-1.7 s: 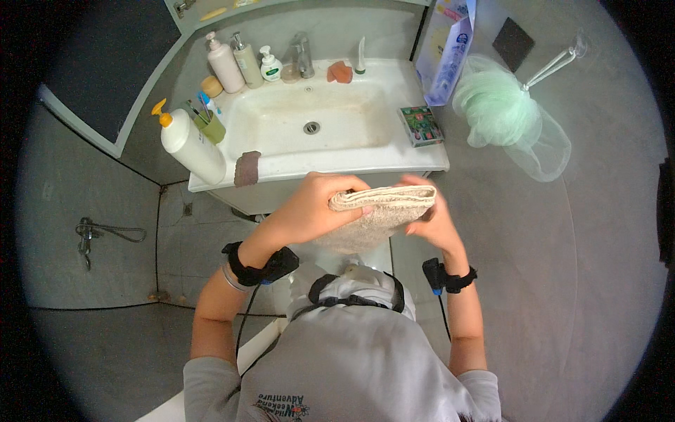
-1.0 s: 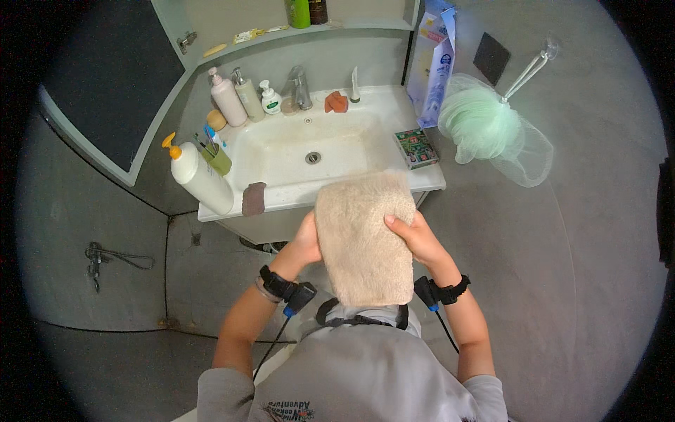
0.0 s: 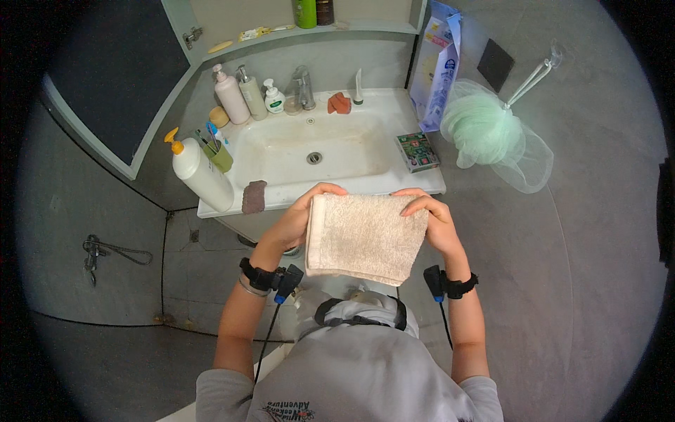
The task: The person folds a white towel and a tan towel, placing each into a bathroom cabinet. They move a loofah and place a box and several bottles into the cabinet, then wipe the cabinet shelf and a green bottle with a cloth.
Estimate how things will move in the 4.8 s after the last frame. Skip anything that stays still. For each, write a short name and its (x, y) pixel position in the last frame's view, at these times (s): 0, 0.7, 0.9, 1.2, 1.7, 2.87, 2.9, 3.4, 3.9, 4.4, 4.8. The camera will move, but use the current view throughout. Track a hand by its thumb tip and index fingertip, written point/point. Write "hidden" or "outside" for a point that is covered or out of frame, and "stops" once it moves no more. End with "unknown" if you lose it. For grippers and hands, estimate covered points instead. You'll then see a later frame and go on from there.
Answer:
tan towel: (364, 238) (368, 237) (367, 237) (371, 234) (361, 236) (354, 245) (353, 245) (357, 172) (369, 132) (376, 137) (379, 122)
left hand: (332, 200)/(342, 196) (316, 224)/(340, 226) (327, 229)/(335, 228) (343, 228)/(335, 220) (300, 206)/(320, 190) (340, 250)/(337, 234) (339, 250)/(336, 234) (341, 175)/(344, 166) (355, 147)/(357, 142) (365, 140)/(369, 145) (371, 124)/(368, 123)
right hand: (412, 213)/(403, 218) (416, 223)/(424, 236) (416, 222)/(421, 233) (417, 211)/(397, 206) (393, 235)/(386, 214) (379, 241)/(375, 225) (378, 244)/(373, 226) (401, 188)/(380, 190) (380, 146)/(389, 148) (391, 141)/(398, 143) (393, 136)/(404, 136)

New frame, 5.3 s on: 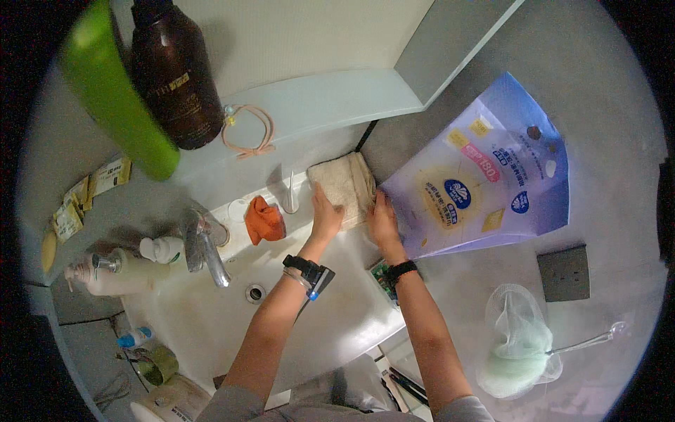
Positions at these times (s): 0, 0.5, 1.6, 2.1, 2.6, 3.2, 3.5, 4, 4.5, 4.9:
left hand: (341, 204)/(315, 179) (342, 208)/(323, 180) (358, 279)/(349, 264) (388, 305)/(371, 262) (387, 304)/(379, 259) (390, 301)/(379, 257) (387, 297)/(382, 256) (386, 296)/(379, 269) (305, 388)/(299, 388) (293, 389)/(290, 385)
right hand: (372, 207)/(377, 190) (372, 215)/(379, 194) (431, 330)/(434, 320) (430, 338)/(431, 330) (432, 347)/(435, 339) (425, 334)/(428, 327) (428, 334)/(433, 325) (426, 325)/(427, 317) (401, 330)/(396, 323) (396, 330)/(391, 325)

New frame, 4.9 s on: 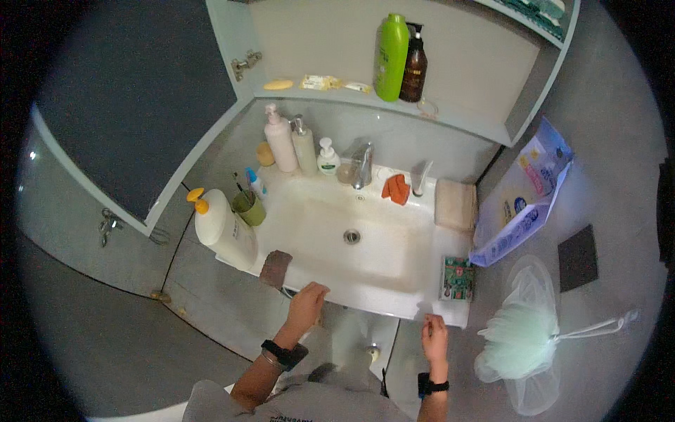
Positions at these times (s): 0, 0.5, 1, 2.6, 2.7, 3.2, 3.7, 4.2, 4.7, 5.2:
green printed box: (457, 279) (457, 279) (457, 279) (324, 236) (323, 235) (310, 223) (300, 218) (304, 226) outside outside
left hand: (325, 293)/(325, 290) (283, 265)/(286, 261) (286, 252)/(289, 250) (312, 275)/(313, 243) (313, 275)/(314, 242) (294, 233)/(294, 214) (270, 214)/(285, 212) (288, 236)/(283, 224) (276, 233)/(263, 207) (257, 232)/(255, 218)
right hand: (428, 324)/(428, 318) (424, 314)/(443, 308) (439, 293)/(473, 295) (350, 253)/(344, 238) (348, 253)/(342, 238) (335, 228)/(348, 198) (315, 220)/(326, 195) (306, 226)/(321, 206) outside outside

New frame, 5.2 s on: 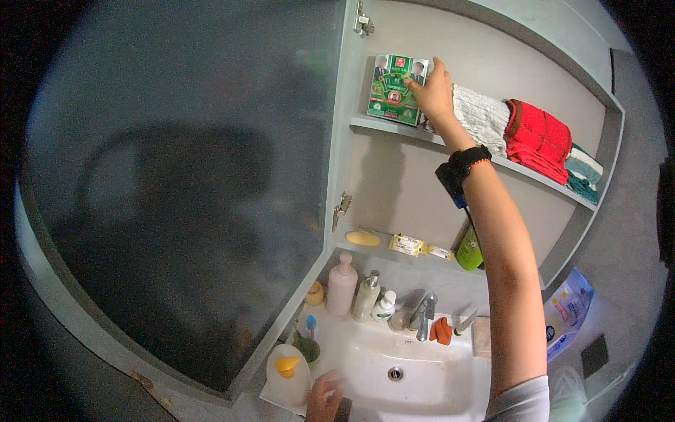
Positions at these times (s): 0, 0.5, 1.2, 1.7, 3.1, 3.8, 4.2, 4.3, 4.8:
green bottle: (469, 250) (469, 250) (469, 250) (469, 250) (498, 239) (434, 367) (399, 384) (392, 387) (380, 389)
brown pump bottle: (495, 244) (495, 244) (495, 244) (495, 244) (495, 244) (495, 244) (495, 244) (491, 240) (513, 249)
left hand: (341, 388)/(336, 373) (345, 390)/(340, 374) (356, 398)/(349, 381) (376, 411)/(375, 410) (385, 405)/(382, 401) (413, 398)/(396, 373) (391, 406)/(372, 384) (382, 408)/(363, 387) (362, 411)/(346, 392)
right hand: (406, 80)/(430, 61) (409, 91)/(409, 57) (455, 63)/(452, 45) (482, 337)/(485, 331) (473, 228)/(490, 225) (427, 385)/(424, 363) (486, 256)/(503, 245) (477, 249)/(497, 242) (495, 256)/(507, 251)

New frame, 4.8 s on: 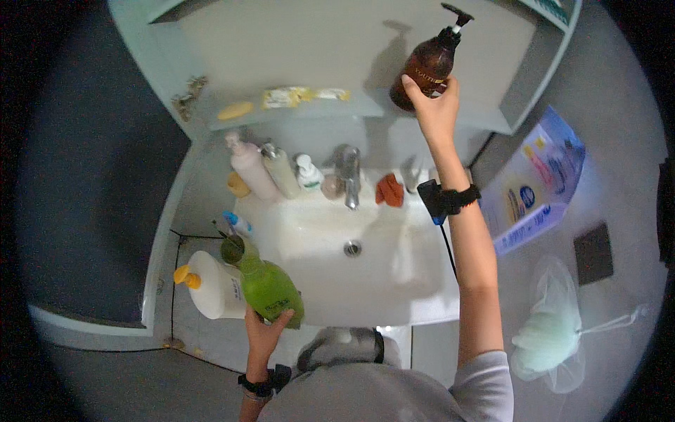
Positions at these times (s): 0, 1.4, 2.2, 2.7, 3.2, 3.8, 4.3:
green bottle: (269, 288) (493, 227) (391, 272) stops
brown pump bottle: (426, 70) (472, 278) (464, 281) stops
yellow and white sachet: (280, 97) (280, 97) (280, 97) (280, 97) (283, 96) (249, 265) (260, 284)
left hand: (288, 310)/(267, 291) (464, 250)/(461, 229) (381, 253)/(378, 237) (289, 259)/(282, 249) (261, 276)/(254, 270) (248, 265)/(254, 244) (247, 276)/(257, 265)
right hand: (404, 83)/(430, 78) (450, 284)/(473, 280) (454, 298)/(461, 293) (331, 125)/(329, 114) (293, 98)/(290, 86) (256, 266)/(247, 251) (303, 101)/(304, 91)

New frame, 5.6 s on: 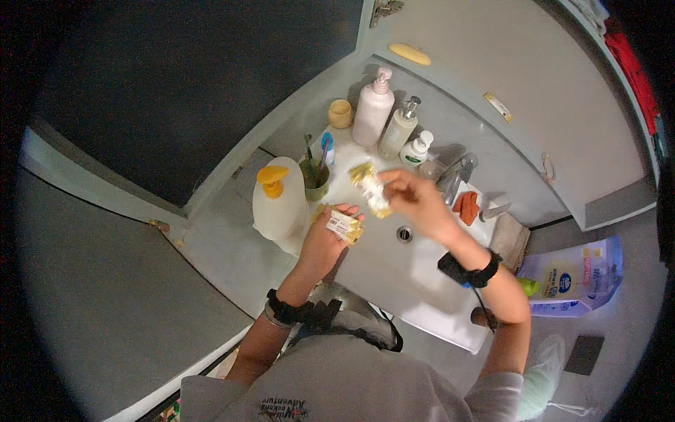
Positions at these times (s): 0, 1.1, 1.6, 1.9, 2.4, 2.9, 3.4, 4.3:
yellow and white sachet: (340, 224) (331, 227) (328, 226) (334, 228) (328, 225) (327, 223) (386, 255) (469, 287)
yellow and white sachet: (370, 190) (337, 223) (334, 222) (337, 226) (334, 223) (335, 223) (400, 257) (475, 288)
yellow and white sachet: (498, 107) (493, 101) (470, 101) (352, 212) (331, 222) (330, 222) (389, 255) (468, 287)
peach hair tie: (548, 167) (548, 167) (548, 167) (548, 167) (548, 167) (545, 163) (472, 249) (474, 333)
left hand: (326, 209)/(347, 206) (327, 215)/(336, 209) (327, 214)/(334, 207) (334, 216)/(343, 207) (324, 214)/(334, 208) (325, 217)/(331, 207) (390, 252)/(394, 244) (471, 286)/(461, 277)
right hand: (391, 195)/(382, 176) (499, 109)/(499, 100) (473, 123)/(479, 111) (361, 225)/(365, 211) (486, 171)/(494, 162) (541, 175)/(547, 173) (478, 253)/(478, 254) (472, 337)/(472, 338)

